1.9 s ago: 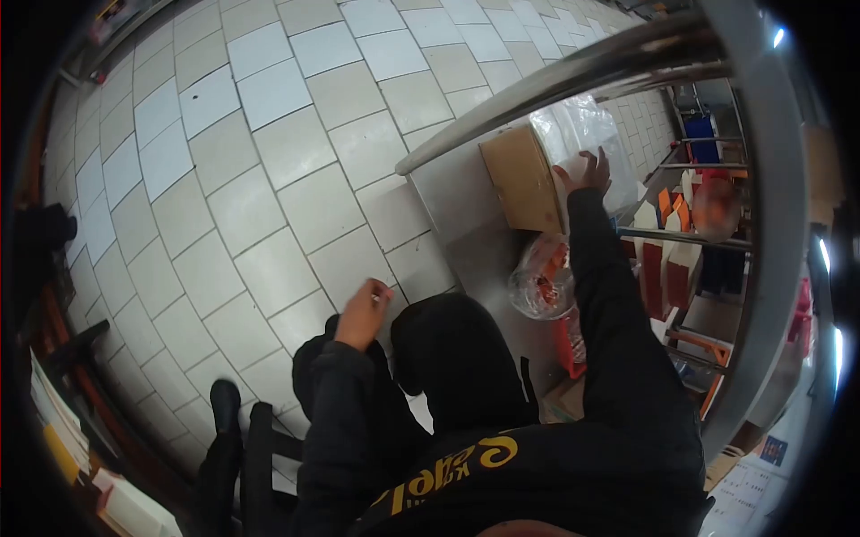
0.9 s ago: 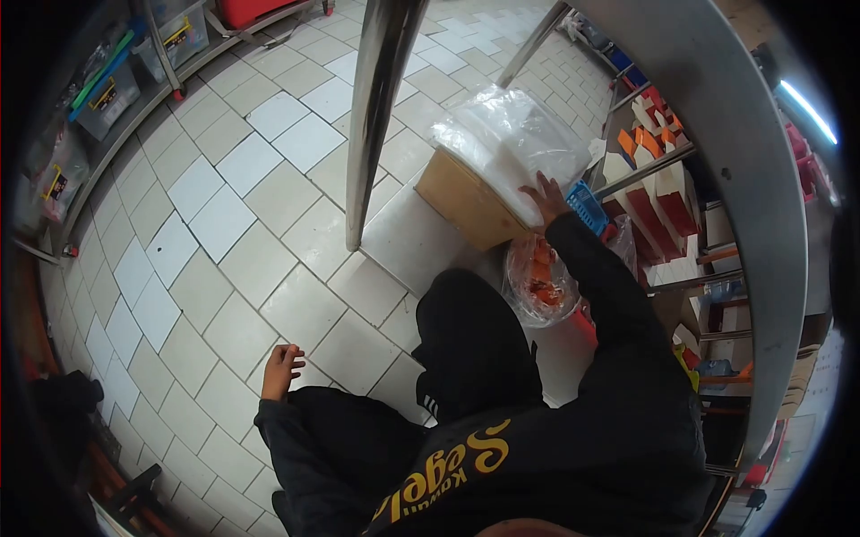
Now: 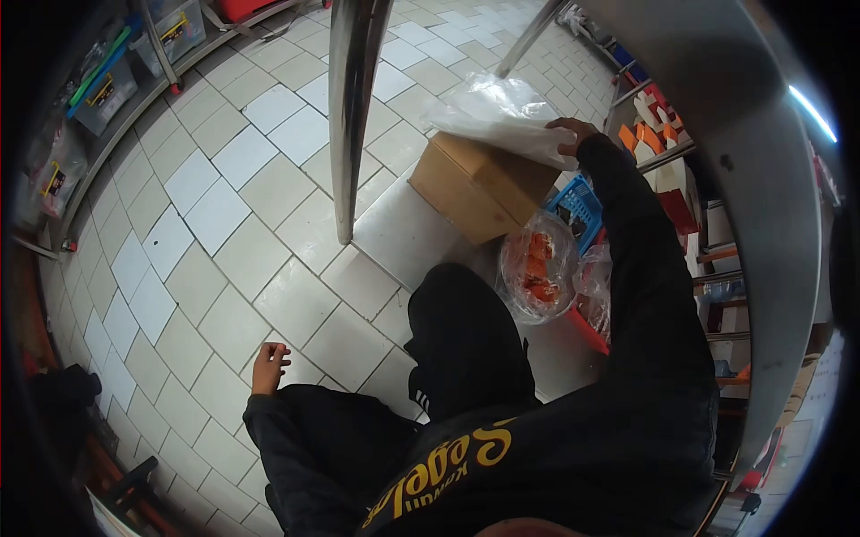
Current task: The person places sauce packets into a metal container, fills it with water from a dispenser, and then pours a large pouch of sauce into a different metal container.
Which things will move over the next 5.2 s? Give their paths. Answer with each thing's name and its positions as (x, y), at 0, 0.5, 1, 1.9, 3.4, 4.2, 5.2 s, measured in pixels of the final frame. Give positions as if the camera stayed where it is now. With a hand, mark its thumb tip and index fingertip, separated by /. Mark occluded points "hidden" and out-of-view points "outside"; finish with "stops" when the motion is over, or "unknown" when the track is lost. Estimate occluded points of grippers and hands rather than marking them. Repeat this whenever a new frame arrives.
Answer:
stack of clear plastic bags: (501, 121) (497, 122) (493, 126) (501, 127) (502, 129) (502, 129) (506, 138)
left hand: (284, 343)/(285, 345) (475, 192)/(467, 191) (469, 183)/(468, 189) (473, 185)/(472, 190) (506, 203)/(497, 197) (514, 199)/(493, 188) (520, 214)/(490, 179)
right hand: (564, 152)/(550, 129) (562, 162)/(548, 138) (558, 167)/(541, 143) (551, 181)/(533, 156) (509, 176)/(518, 185) (517, 184)/(530, 190) (546, 149)/(531, 154)

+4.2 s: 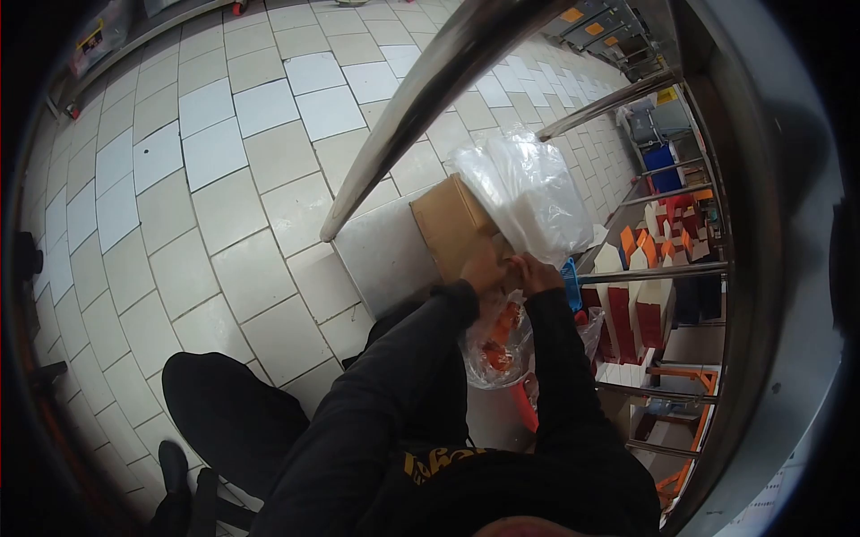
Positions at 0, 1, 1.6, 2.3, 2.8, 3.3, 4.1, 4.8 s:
stack of clear plastic bags: (527, 196) (524, 202) (476, 296) (407, 346) (403, 343) (406, 345) (401, 345) (391, 343)
brown cardboard box: (465, 228) (465, 228) (465, 228) (465, 228) (497, 218) (494, 217) (508, 230) (508, 230)
large pouch of brown sauce: hidden hidden hidden hidden hidden hidden (555, 203) (516, 400)
left hand: (510, 266)/(494, 247) (511, 284)/(495, 238) (436, 294)/(429, 277) (356, 354)/(337, 311) (357, 356)/(335, 313) (357, 356)/(335, 314) (355, 352)/(334, 313) (349, 346)/(335, 304)
right hand: (520, 254)/(529, 263) (557, 229)/(541, 227) (500, 349)/(493, 336) (512, 303)/(501, 306) (548, 173)/(534, 171) (523, 169)/(520, 162) (582, 203)/(587, 203) (562, 324)/(544, 318)

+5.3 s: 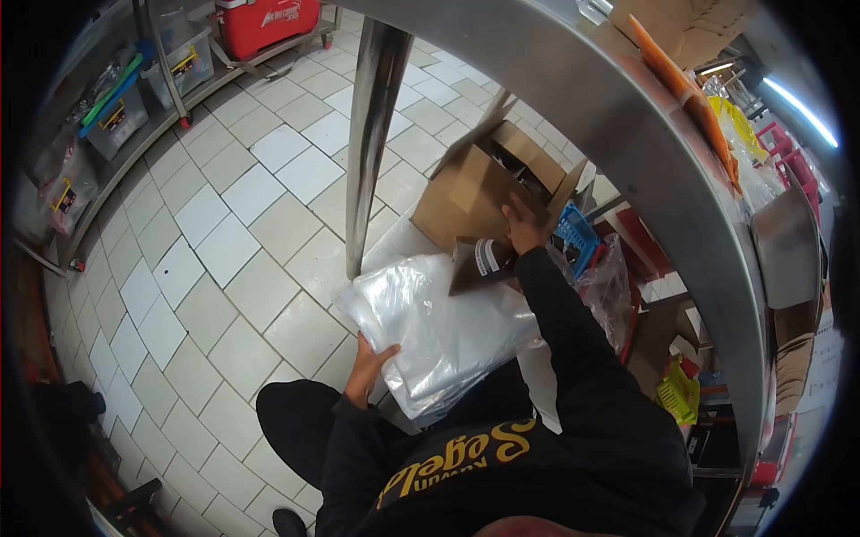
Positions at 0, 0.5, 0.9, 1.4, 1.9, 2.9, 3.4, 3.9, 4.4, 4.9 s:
stack of clear plastic bags: (437, 330) (431, 331) (428, 325) (433, 325) (437, 319) (500, 204) (479, 202) (479, 202) (479, 202) hidden
brown cardboard box: (492, 185) (488, 184) (422, 217) (422, 217) (422, 217) (422, 217) (422, 217) (422, 217) (422, 217) hidden
large pouch of brown sauce: (481, 263) (462, 250) (528, 322) (539, 333) (541, 337) (586, 250) (550, 282) (384, 351) (106, 457) hidden
left hand: (399, 347)/(376, 322) (399, 349)/(373, 325) (399, 349)/(372, 325) (399, 351)/(370, 328) (396, 351)/(369, 331) (466, 206)/(423, 193) (493, 258)/(454, 225) (371, 359)/(376, 346) (148, 521)/(165, 471) unknown
right hand: (503, 205)/(512, 194) (492, 205)/(492, 204) (538, 237)/(524, 243) (507, 278)/(511, 293) (501, 304)/(497, 314) (599, 250)/(582, 247) (589, 226)/(569, 231) (403, 272)/(381, 267) unknown

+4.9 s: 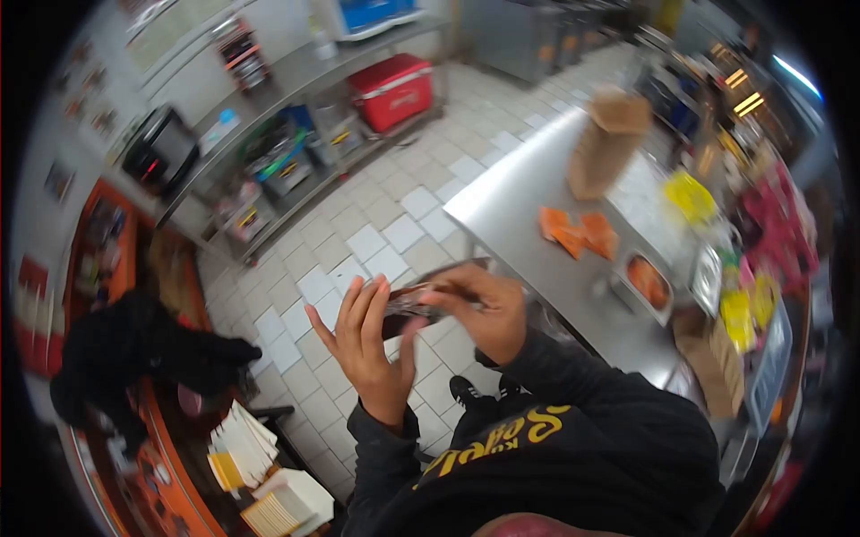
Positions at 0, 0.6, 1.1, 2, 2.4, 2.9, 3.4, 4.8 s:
large pouch of brown sauce: (423, 303) (636, 495) (699, 521) (738, 520) (740, 525) hidden hidden hidden
left hand: (396, 325)/(365, 301) (637, 481)/(644, 477) (703, 507)/(707, 503) (746, 507)/(744, 504) (757, 509)/(756, 509) unknown
right hand: (439, 297)/(438, 286) (656, 495)/(655, 486) (710, 519)/(714, 514) unknown

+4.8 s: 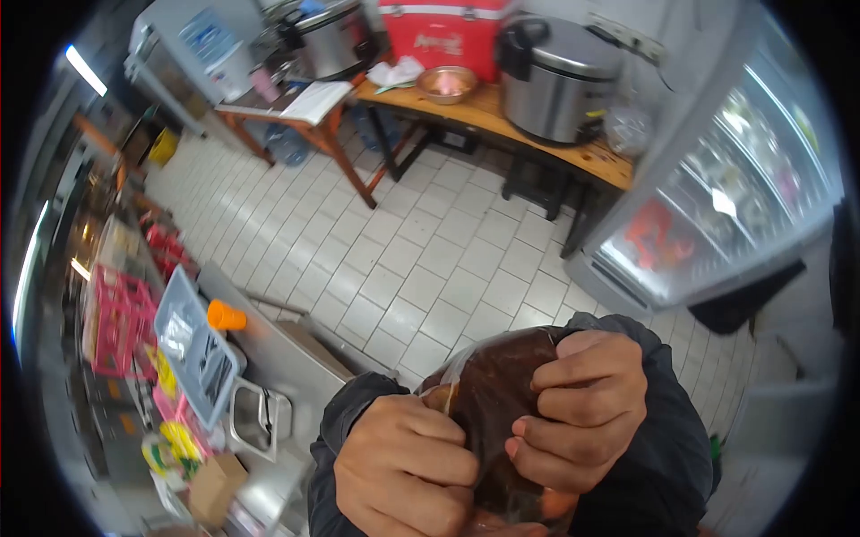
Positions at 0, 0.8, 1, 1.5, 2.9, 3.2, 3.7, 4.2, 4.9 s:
large pouch of brown sauce: (497, 409) (630, 277) (656, 253) (668, 236) (537, 324) (490, 403) (414, 524) (308, 534) (282, 447)
left hand: (515, 512)/(491, 531) (725, 315)/(725, 314) (729, 300)/(731, 299) (741, 283)/(737, 278) (498, 364)/(486, 368) (435, 450)/(433, 444) outside outside (241, 433)/(245, 438)
right hand: (514, 432)/(516, 444) (668, 345)/(660, 335) (711, 289)/(685, 283) (710, 268)/(696, 266) (770, 293)/(769, 278) (736, 279)/(736, 264) (411, 293)/(401, 293) (309, 423)/(295, 421) (279, 426)/(299, 445)

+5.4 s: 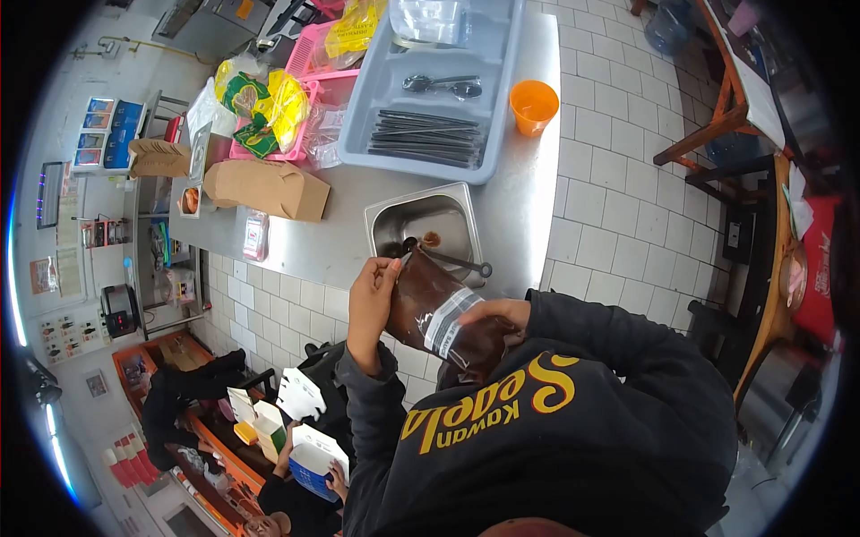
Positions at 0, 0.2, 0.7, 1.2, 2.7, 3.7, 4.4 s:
large pouch of brown sauce: (441, 314) (448, 309) (459, 304) (462, 315) (447, 306) (420, 292) (423, 296)
left hand: (397, 264)/(398, 267) (396, 274)/(396, 275) (399, 293)/(410, 286) (400, 303)/(436, 296) (393, 299)/(445, 289) (387, 274)/(439, 254) (387, 281)/(443, 260)
right hand: (465, 319)/(453, 327) (467, 310)/(455, 325) (475, 290)/(474, 317) (483, 298)/(479, 320) (478, 296)/(463, 288) (413, 330)/(419, 241) (421, 308)/(396, 285)

